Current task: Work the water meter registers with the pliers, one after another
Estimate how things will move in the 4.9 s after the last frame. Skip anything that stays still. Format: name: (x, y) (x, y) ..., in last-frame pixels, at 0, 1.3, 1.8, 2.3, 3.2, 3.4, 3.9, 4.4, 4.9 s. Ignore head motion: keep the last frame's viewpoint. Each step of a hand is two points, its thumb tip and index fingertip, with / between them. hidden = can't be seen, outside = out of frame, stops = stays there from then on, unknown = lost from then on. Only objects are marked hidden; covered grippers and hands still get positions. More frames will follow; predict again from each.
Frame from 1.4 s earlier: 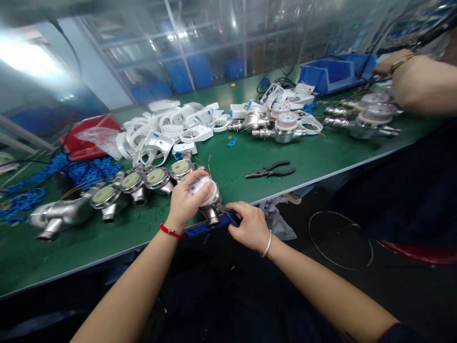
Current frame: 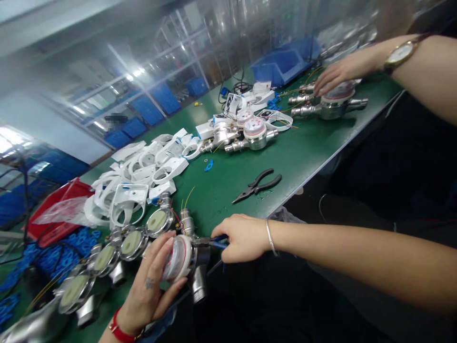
blue-handled cutting pliers: (216, 243) (217, 239) (213, 243) (230, 239) (225, 243) (226, 240) (223, 243) (218, 244) (225, 237)
steel water meter body: (196, 255) (197, 256) (194, 259) (194, 255) (208, 253) (209, 259) (208, 267) (204, 269) (207, 265)
round white meter register: (176, 258) (180, 257) (179, 258) (179, 258) (187, 250) (186, 257) (182, 265) (180, 265) (186, 258)
left hand: (178, 268)/(174, 242) (180, 269)/(180, 241) (179, 267)/(180, 242) (196, 262)/(173, 229) (186, 248)/(189, 233) (185, 255)/(191, 239) (199, 271)/(192, 246) (189, 266)/(189, 245) (202, 263)/(185, 233)
right hand: (226, 257)/(223, 254) (229, 248)/(220, 239) (227, 257)/(222, 252) (239, 253)/(234, 237) (233, 248)/(233, 244) (234, 244)/(234, 239) (230, 248)/(220, 238) (227, 252)/(214, 243) (234, 244)/(227, 237)

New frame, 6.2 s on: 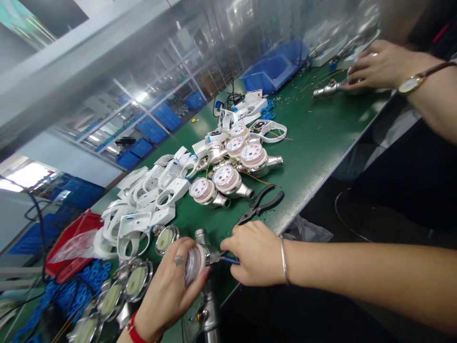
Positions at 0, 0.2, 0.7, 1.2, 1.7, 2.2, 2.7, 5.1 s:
blue-handled cutting pliers: (225, 257) (226, 255) (219, 255) (220, 248) (209, 244) (202, 245) (201, 226) hidden
steel water meter body: (207, 272) (206, 273) (205, 272) (200, 268) (197, 270) (190, 274) (177, 278) outside
round white meter register: (192, 264) (193, 263) (189, 263) (188, 261) (189, 253) (182, 255) (173, 262) outside
left hand: (205, 264)/(201, 246) (204, 263)/(199, 246) (200, 260)/(192, 244) (200, 260)/(193, 240) (193, 251)/(194, 237) (185, 253)/(192, 238) (180, 282)/(167, 259) outside
right hand: (234, 265)/(232, 257) (235, 267)/(228, 260) (224, 270)/(217, 263) (220, 257)/(219, 254) (202, 267)/(203, 243) (195, 272)/(199, 248) (203, 230)/(203, 215) outside

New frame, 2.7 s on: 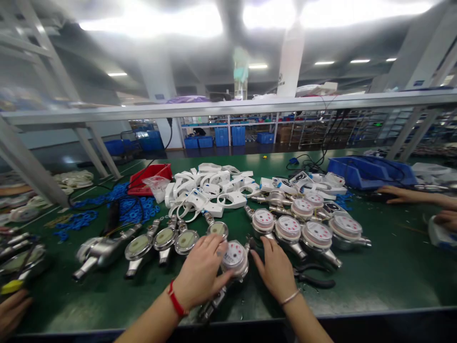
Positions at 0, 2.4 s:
steel water meter body: (231, 271) outside
round white meter register: (233, 256) (125, 331)
left hand: (231, 276)/(231, 250) outside/(101, 328)
right hand: (257, 253)/(261, 241) outside/(110, 332)

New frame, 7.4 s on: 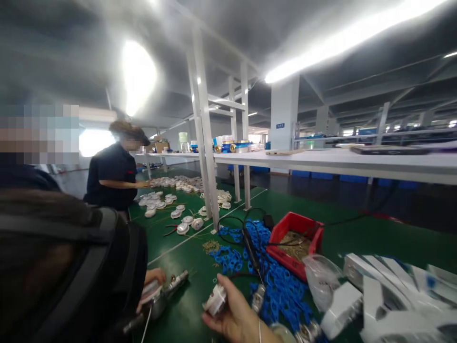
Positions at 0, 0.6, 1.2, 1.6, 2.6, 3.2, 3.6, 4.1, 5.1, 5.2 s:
right hand: (220, 276)/(215, 293) (188, 236)/(189, 244) unknown

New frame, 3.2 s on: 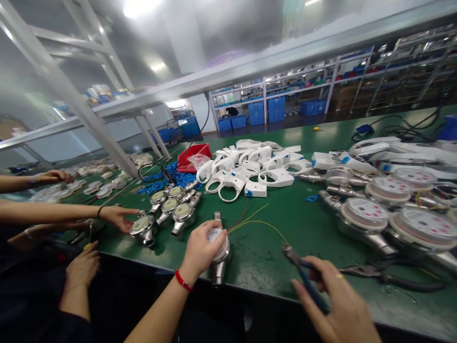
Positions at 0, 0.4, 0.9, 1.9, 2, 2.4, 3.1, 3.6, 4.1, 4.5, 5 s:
blue-handled cutting pliers: (303, 272) (244, 267) (244, 262) (243, 260) (242, 261) (246, 260) (243, 266) (243, 261) (258, 261) (247, 255) (244, 248)
steel water meter body: (219, 252) (216, 257) (217, 254) (222, 255) (222, 256) (222, 254) (223, 258) (225, 258) (228, 248) stops
round white meter register: (217, 240) (210, 246) (210, 243) (218, 246) (217, 247) (218, 245) (219, 244) (220, 243) (223, 236) stops
left hand: (225, 231)/(224, 232) (216, 234)/(216, 231) (216, 232)/(217, 230) (224, 253)/(222, 231) (224, 253)/(222, 232) (222, 253)/(222, 232) (225, 234)/(220, 230) (225, 233)/(218, 225) (228, 240)/(224, 221) (228, 235)/(230, 226) (226, 229)/(227, 223)
right hand: (295, 283)/(301, 259) (250, 276)/(244, 253) (249, 273)/(241, 250) (252, 278)/(240, 262) (252, 278)/(239, 264) (253, 279)/(244, 258) (250, 282)/(242, 255) (252, 280)/(237, 260) (267, 279)/(259, 256) (254, 269)/(249, 249) (250, 264)/(241, 250)

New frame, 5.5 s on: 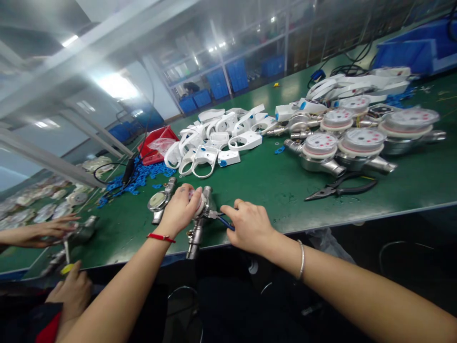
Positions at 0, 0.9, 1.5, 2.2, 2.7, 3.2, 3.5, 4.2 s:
blue-handled cutting pliers: (222, 218) (222, 205) (221, 214) (221, 211) (221, 209) (225, 198) (208, 201) (210, 193)
steel water meter body: (201, 212) (205, 211) (203, 216) (204, 215) (202, 215) (199, 217) (199, 216) (191, 210)
round white meter register: (196, 202) (202, 198) (197, 203) (198, 203) (196, 203) (192, 204) (189, 202) (157, 190)
left hand: (200, 189)/(197, 192) (210, 190)/(206, 190) (204, 197)/(201, 194) (202, 195)/(200, 194) (204, 209)/(204, 190) (200, 212)/(192, 184) (199, 203)/(190, 193) (159, 183)/(158, 180)
right hand: (232, 227)/(226, 214) (232, 214)/(221, 204) (230, 223)/(227, 214) (231, 219)/(226, 210) (230, 221)/(226, 220) (219, 211)/(220, 207) (198, 217)/(206, 203) (201, 206)/(211, 197)

